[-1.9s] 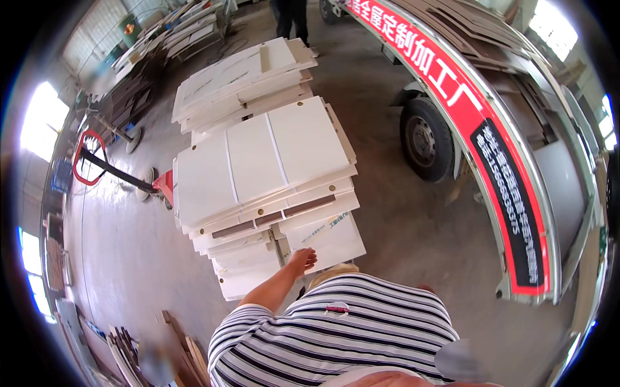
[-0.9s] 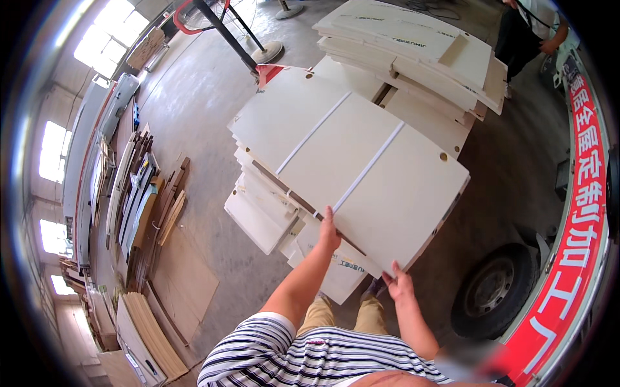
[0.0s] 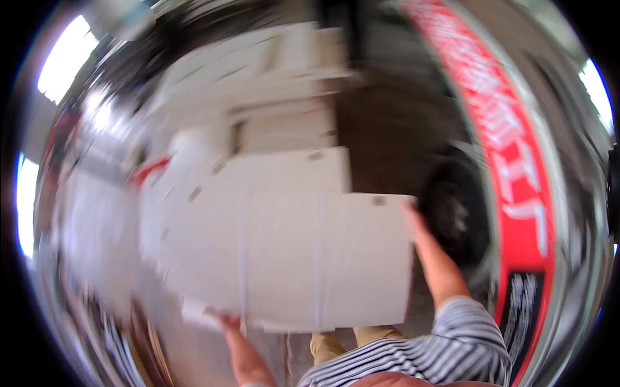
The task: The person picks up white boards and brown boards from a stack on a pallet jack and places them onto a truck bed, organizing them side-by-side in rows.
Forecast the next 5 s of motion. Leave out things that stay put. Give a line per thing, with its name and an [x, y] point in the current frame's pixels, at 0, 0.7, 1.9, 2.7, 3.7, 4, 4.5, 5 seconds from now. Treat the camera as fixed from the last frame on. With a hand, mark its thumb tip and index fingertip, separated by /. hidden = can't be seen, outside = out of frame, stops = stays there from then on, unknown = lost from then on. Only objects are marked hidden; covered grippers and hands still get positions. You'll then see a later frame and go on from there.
wide strapped bundle of white boards: [281, 259] [355, 309] hidden [528, 372] hidden hidden [574, 336] [548, 326]
left hand: [217, 307]/[224, 300] [264, 275]/[283, 275] [509, 329]/[500, 328] [525, 315]/[519, 316] [576, 325]/[574, 313] [592, 296]/[587, 289] [584, 302]/[578, 303] [577, 276]/[579, 264]
right hand: [406, 205]/[402, 212] [515, 331]/[500, 337] unknown

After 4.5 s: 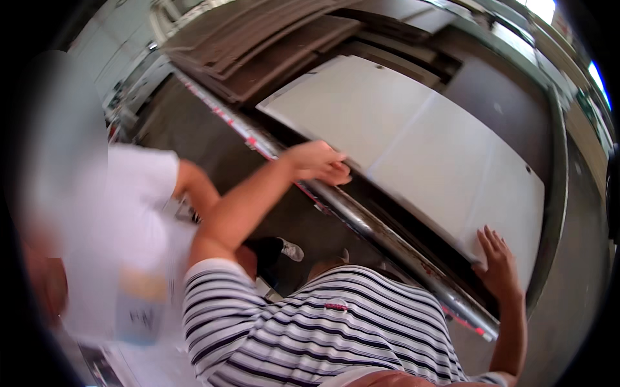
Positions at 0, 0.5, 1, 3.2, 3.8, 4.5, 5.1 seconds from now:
wide strapped bundle of white boards: [436, 163] [435, 174] [417, 173] [417, 144] stops
narrow strapped bundle of white boards: [195, 291] [195, 291] [195, 291] [195, 291] [195, 291] [203, 298] [217, 292]
left hand: [343, 158]/[347, 164] [388, 119]/[386, 107] [447, 114]/[440, 105] outside [273, 315]/[277, 315] [243, 299]/[254, 296] [241, 311]/[252, 301]
right hand: [479, 270]/[483, 231] [502, 221]/[522, 216] [511, 217]/[530, 219] [319, 271]/[318, 265] [260, 250]/[265, 248] [255, 258]/[256, 255] [251, 215]/[257, 215]

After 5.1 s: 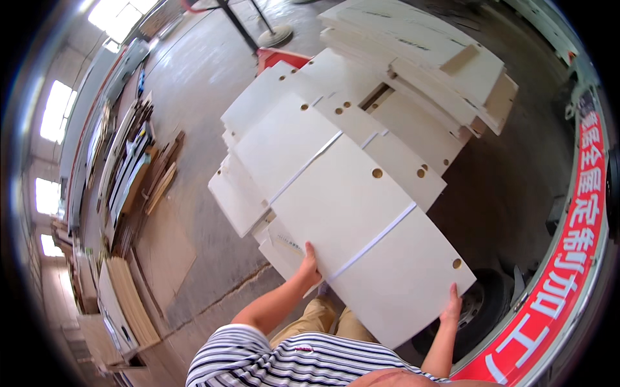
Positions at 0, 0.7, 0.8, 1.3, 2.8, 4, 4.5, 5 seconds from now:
narrow strapped bundle of white boards: [337, 205] [388, 350] [393, 365] outside hidden hidden hidden hidden
left hand: [309, 244]/[324, 248] [307, 234]/[320, 242] [305, 234]/[320, 242] [377, 348]/[401, 349] outside unknown
right hand: [455, 286]/[451, 280] outside outside unknown

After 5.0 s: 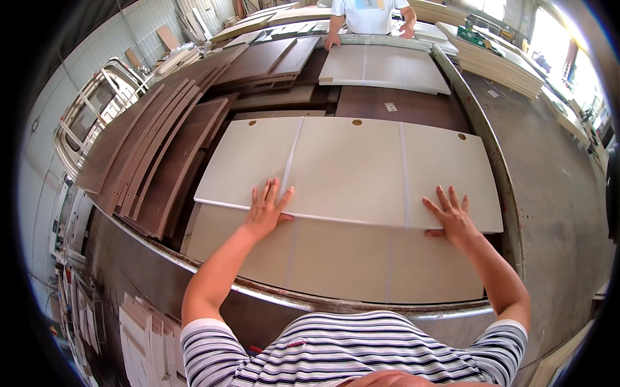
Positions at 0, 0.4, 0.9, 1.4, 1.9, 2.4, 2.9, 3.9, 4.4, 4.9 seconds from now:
narrow strapped bundle of white boards: [349, 169] [356, 138] [360, 125] [355, 118] [364, 120] [361, 119] [359, 104] stops
left hand: [289, 218]/[291, 189] [303, 168]/[304, 147] [313, 150]/[312, 134] [317, 147]/[315, 137] [247, 144]/[234, 142] [298, 153]/[294, 140] [330, 170]/[316, 153] outside outside outside/[265, 386]
right hand: [430, 236]/[428, 200] [431, 183]/[429, 158] [430, 167]/[428, 144] [424, 148]/[429, 136] [433, 154]/[451, 146] [459, 154]/[471, 156] [432, 155]/[446, 146] [251, 314]/[249, 301] [264, 357]/[268, 353] [234, 357]/[238, 350]

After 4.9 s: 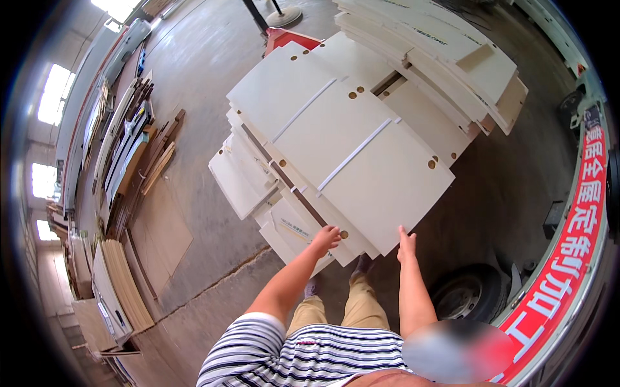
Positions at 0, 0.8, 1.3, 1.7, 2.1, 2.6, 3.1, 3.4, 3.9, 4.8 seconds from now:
narrow strapped bundle of white boards: [331, 135] [338, 159] [360, 245] [375, 341] outside outside outside outside outside outside
left hand: [337, 228]/[338, 231] [361, 255]/[361, 258] [261, 205]/[279, 209] [287, 207]/[301, 211] [341, 262]/[359, 267] [412, 382]/[415, 370] outside outside outside outside
right hand: [399, 225]/[403, 231] [439, 234]/[431, 232] [468, 348]/[460, 344] outside outside outside outside outside outside outside

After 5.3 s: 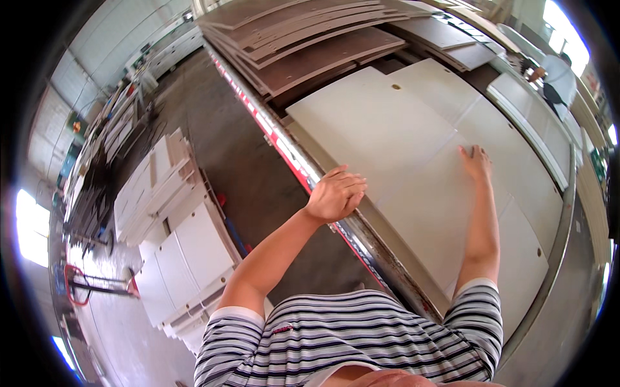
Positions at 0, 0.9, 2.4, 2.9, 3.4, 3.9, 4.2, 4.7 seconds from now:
narrow strapped bundle of white boards: [441, 192] [443, 146] stops
narrow strapped bundle of white boards: [177, 266] [177, 266] [190, 273] [177, 268] [230, 277] [271, 333] outside [377, 379]
left hand: [360, 193]/[362, 188] [271, 292]/[266, 285] [223, 305]/[231, 297] [223, 314]/[238, 305] [220, 325]/[231, 317] [221, 289]/[239, 280] [252, 266]/[274, 260] [275, 234]/[293, 234]
right hand: [460, 151]/[472, 150] [382, 142]/[384, 129] [242, 209]/[249, 214] [254, 184]/[264, 184] [288, 266]/[308, 247] outside/[486, 386] outside outside

